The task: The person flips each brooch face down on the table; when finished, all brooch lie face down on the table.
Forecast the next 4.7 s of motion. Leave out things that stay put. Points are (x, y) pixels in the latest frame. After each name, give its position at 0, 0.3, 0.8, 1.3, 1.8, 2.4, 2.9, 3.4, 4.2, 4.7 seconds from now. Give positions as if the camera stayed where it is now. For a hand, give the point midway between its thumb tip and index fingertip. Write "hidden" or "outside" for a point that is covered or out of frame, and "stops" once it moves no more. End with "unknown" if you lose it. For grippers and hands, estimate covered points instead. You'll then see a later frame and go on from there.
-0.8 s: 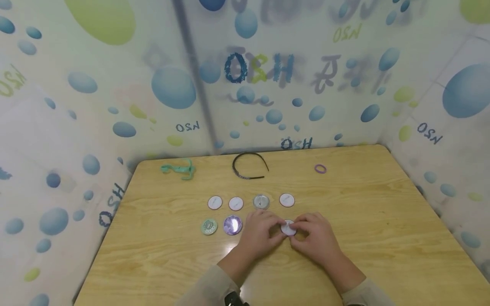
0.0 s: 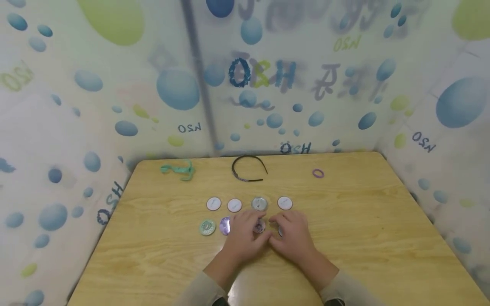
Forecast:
left hand: (264, 223) (248, 221) (250, 224) (252, 225) (253, 225) (252, 226) (250, 226) (251, 227) stops
right hand: (265, 229) (254, 228) (257, 225) (256, 227) (257, 226) (257, 225) (257, 225) (258, 229) (256, 236) (257, 236)

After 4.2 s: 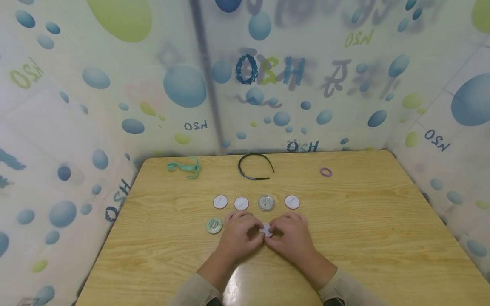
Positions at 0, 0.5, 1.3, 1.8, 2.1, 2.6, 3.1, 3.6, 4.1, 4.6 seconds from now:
left hand: (259, 231) (258, 229) (253, 225) (232, 220) (227, 219) (235, 224) (234, 222) stops
right hand: (263, 236) (264, 236) (257, 220) (242, 220) stops

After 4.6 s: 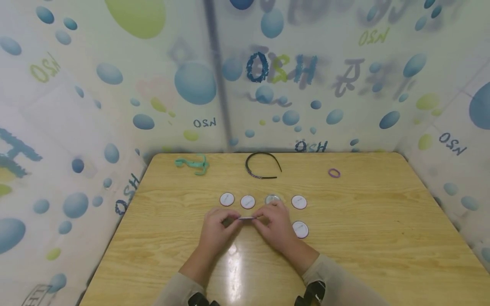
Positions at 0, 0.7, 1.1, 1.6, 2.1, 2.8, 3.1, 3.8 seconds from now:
left hand: (237, 220) (244, 229) (243, 228) (226, 219) (215, 221) stops
right hand: (248, 220) (249, 229) (248, 229) (248, 224) (237, 220) (222, 220) stops

